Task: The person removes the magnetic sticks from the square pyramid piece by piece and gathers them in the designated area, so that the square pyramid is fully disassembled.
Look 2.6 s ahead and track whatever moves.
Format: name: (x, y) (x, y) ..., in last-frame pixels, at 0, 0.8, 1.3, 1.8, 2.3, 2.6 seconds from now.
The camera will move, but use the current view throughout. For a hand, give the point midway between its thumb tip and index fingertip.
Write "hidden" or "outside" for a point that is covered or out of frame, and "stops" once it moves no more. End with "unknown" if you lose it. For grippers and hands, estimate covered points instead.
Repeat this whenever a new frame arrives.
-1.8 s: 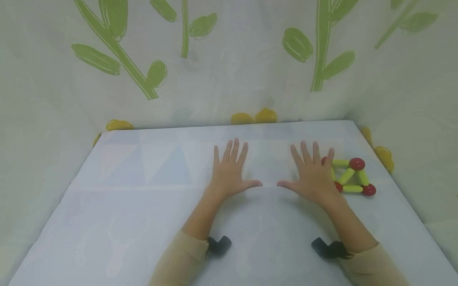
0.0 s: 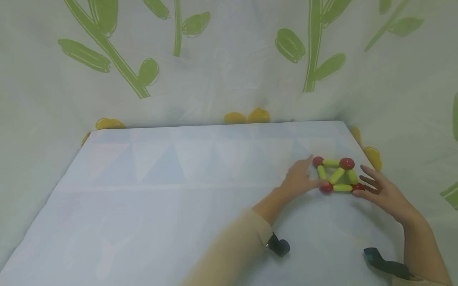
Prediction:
magnetic stick-and-ball pyramid frame: (339, 175) (332, 175) (321, 175) (307, 173) (290, 176) (283, 175)
red magnetic ball: (347, 164) (341, 164) (330, 163) (314, 160) (297, 162) (289, 163)
yellow-green magnetic stick: (336, 176) (331, 175) (318, 174) (304, 171) (288, 173) (280, 175)
yellow-green magnetic stick: (353, 177) (347, 177) (335, 176) (320, 174) (304, 175) (295, 176)
left hand: (321, 169) (322, 185) (309, 183) (295, 181) (279, 184) (271, 185)
right hand: (358, 178) (351, 189) (339, 188) (325, 184) (308, 185) (300, 186)

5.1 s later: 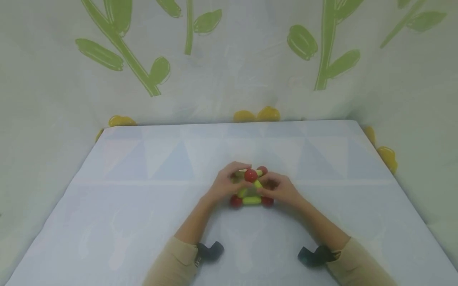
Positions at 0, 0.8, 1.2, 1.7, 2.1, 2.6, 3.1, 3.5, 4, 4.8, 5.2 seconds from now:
red magnetic ball: (250, 176) (249, 172) (248, 173) (251, 176) (250, 174) (240, 171) (239, 165) (247, 163) (248, 160) (235, 152) (234, 152)
yellow-green magnetic stick: (243, 191) (241, 190) (241, 190) (241, 191) (241, 191) hidden hidden hidden hidden (236, 163) (235, 163)
yellow-green magnetic stick: (260, 188) (265, 189) (264, 190) (265, 194) (266, 193) (250, 198) (237, 196) (235, 189) stops
yellow-green magnetic stick: (259, 172) (258, 171) (258, 172) (261, 175) (264, 169) (265, 174) (262, 182) (265, 186) stops
left hand: (249, 175) (250, 174) (250, 174) (253, 176) (251, 175) (242, 171) (240, 166) (247, 162) (249, 159) (238, 151) (237, 152)
right hand: (255, 189) (262, 189) (264, 173) (256, 177) (261, 171) (260, 180) (258, 189) (263, 166) stops

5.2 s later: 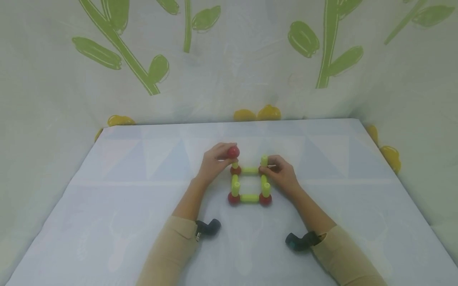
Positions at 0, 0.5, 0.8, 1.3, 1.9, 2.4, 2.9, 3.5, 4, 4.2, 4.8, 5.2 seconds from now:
red magnetic ball: (233, 152) (233, 150) (227, 144) (216, 140) stops
yellow-green magnetic stick: (235, 163) (235, 162) (234, 160) (234, 161) (234, 161) (234, 161) (234, 161) (234, 161) (234, 161) (234, 160) (234, 155) (224, 156)
left hand: (236, 152) (235, 150) (229, 144) (217, 139) (213, 138) (213, 136) (213, 136) (212, 139) (234, 156) (238, 159) (234, 153) (225, 155)

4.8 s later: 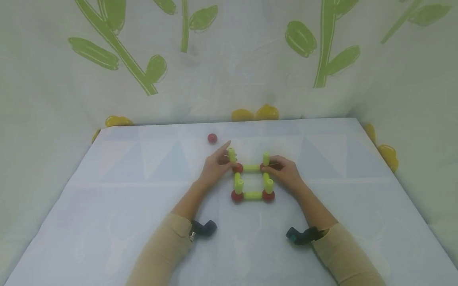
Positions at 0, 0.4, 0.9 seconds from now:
yellow-green magnetic stick: (233, 155) (222, 155) (213, 160)
left hand: (232, 153) (223, 154) (213, 160)

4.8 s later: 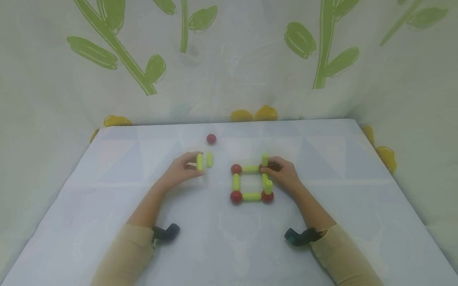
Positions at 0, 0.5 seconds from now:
yellow-green magnetic stick: (200, 162) (190, 160)
left hand: (201, 164) (190, 160)

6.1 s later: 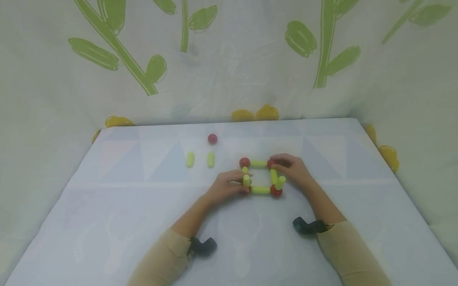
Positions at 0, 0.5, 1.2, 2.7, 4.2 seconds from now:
yellow-green magnetic stick: (247, 180) (237, 167) (232, 171) (170, 161) (172, 159)
left hand: (250, 185) (238, 166) (234, 172) (169, 161) (168, 158)

